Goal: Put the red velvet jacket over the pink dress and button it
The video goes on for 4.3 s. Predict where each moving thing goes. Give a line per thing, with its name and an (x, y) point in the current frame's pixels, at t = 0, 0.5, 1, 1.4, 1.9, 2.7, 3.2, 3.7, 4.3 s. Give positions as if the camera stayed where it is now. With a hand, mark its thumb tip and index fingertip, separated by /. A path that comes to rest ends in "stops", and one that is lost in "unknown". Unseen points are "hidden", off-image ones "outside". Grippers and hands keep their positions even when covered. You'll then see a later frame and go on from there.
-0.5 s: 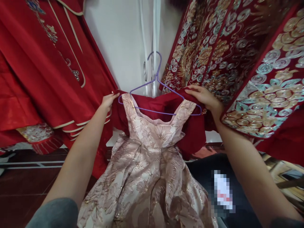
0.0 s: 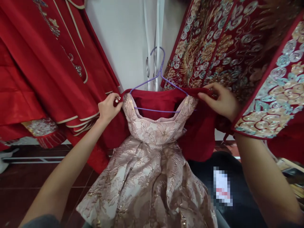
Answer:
red velvet jacket: (159, 106) (159, 110) (159, 120) (159, 122) (159, 122) (161, 122) (161, 119) stops
left hand: (121, 101)/(120, 96) (150, 108)/(149, 105) (150, 115)/(144, 110) (149, 114)/(149, 113) (154, 117)/(153, 113) (154, 115)/(154, 117) (155, 115)/(157, 111) (153, 117)/(158, 114) (136, 123)/(137, 120)
right hand: (198, 94)/(201, 91) (158, 103)/(162, 103) (158, 113)/(159, 111) (156, 115)/(153, 113) (158, 112)/(154, 110) (158, 115)/(156, 105) (163, 133)/(164, 118) (165, 140)/(162, 133) (154, 140)/(150, 132)

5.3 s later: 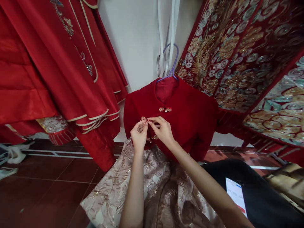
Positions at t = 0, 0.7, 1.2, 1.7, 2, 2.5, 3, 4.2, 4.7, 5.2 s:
left hand: (148, 124)/(146, 120) (144, 127)/(143, 124) (148, 143)/(152, 142) (151, 144)/(154, 142) (152, 144)/(152, 141) (152, 142)/(152, 141) (140, 137)/(140, 136) (152, 142)/(150, 141) (152, 141)/(150, 141) (158, 139)/(157, 139)
right hand: (151, 122)/(147, 119) (156, 129)/(152, 125) (157, 142)/(158, 143) (157, 143)/(156, 143) (156, 142)/(154, 141) (155, 139)/(152, 138) (168, 147)/(165, 144) (159, 150)/(157, 140) (160, 150)/(157, 141) (162, 147)/(162, 142)

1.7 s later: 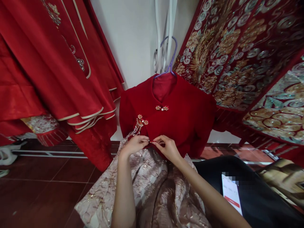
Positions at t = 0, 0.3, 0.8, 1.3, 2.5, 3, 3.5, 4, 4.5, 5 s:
left hand: (148, 143)/(151, 141) (149, 143)/(149, 140) (149, 141)/(149, 140) (137, 136)/(137, 135) (149, 141)/(147, 140) (149, 140)/(147, 140) (156, 138)/(154, 138) (143, 124)/(144, 119) stops
right hand: (154, 142)/(153, 142) (153, 141)/(151, 140) (152, 138)/(149, 137) (166, 146)/(162, 143) (157, 150)/(154, 139) (157, 150)/(154, 140) (159, 146)/(160, 141) stops

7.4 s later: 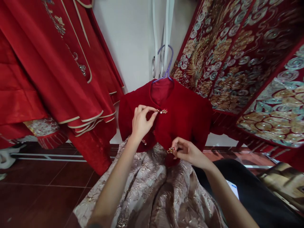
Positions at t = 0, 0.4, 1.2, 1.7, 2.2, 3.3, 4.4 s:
red velvet jacket: (165, 120) (166, 121) (165, 123) (164, 105) (166, 109) (126, 138) (126, 138)
left hand: (157, 114)/(155, 112) (163, 114)/(163, 112) (158, 111)/(161, 109) unknown
right hand: (173, 154)/(174, 149) (184, 158)/(187, 154) (151, 99)/(160, 94) (184, 105)/(194, 101) (203, 104)/(201, 109) (202, 126)/(202, 125) unknown

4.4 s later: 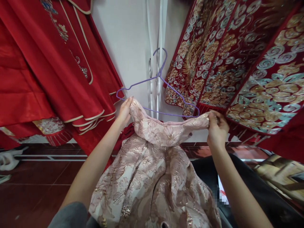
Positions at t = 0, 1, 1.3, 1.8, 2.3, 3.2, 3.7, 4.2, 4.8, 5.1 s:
red velvet jacket: (127, 133) (127, 133) (127, 133) (127, 133) (127, 133) (148, 118) (158, 110) (162, 107) (160, 105) (159, 104)
pink brocade dress: (156, 168) (154, 167) (154, 167) (154, 167) (155, 167) (154, 162) stops
left hand: (133, 97)/(134, 99) (136, 99)/(139, 102) (128, 101)/(131, 104) (116, 105)/(118, 108) (125, 92)/(127, 94) (143, 131)/(143, 126) (131, 109)/(130, 106) (125, 101)/(123, 98) (129, 91)/(126, 90) (125, 88)/(122, 88)

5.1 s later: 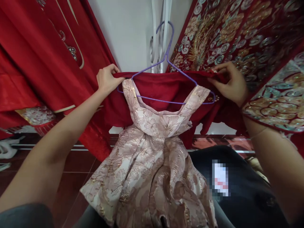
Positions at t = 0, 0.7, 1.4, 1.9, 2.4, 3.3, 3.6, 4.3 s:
red velvet jacket: (161, 93) (162, 95) (163, 111) (167, 113) (166, 115) (170, 113) (168, 111) (163, 110)
left hand: (122, 75)/(118, 74) (126, 80)/(123, 76) (149, 106)/(153, 97) (153, 106)/(151, 104) (152, 108)/(155, 105) (159, 107)/(161, 107) (155, 106)/(160, 103) (151, 117)/(150, 118)
right hand: (208, 81)/(212, 70) (206, 94)/(200, 90) (166, 110)/(164, 96) (159, 106)/(158, 103) (160, 104)/(156, 103) (160, 106)/(160, 96) (154, 129)/(165, 102) (143, 123)/(142, 116)

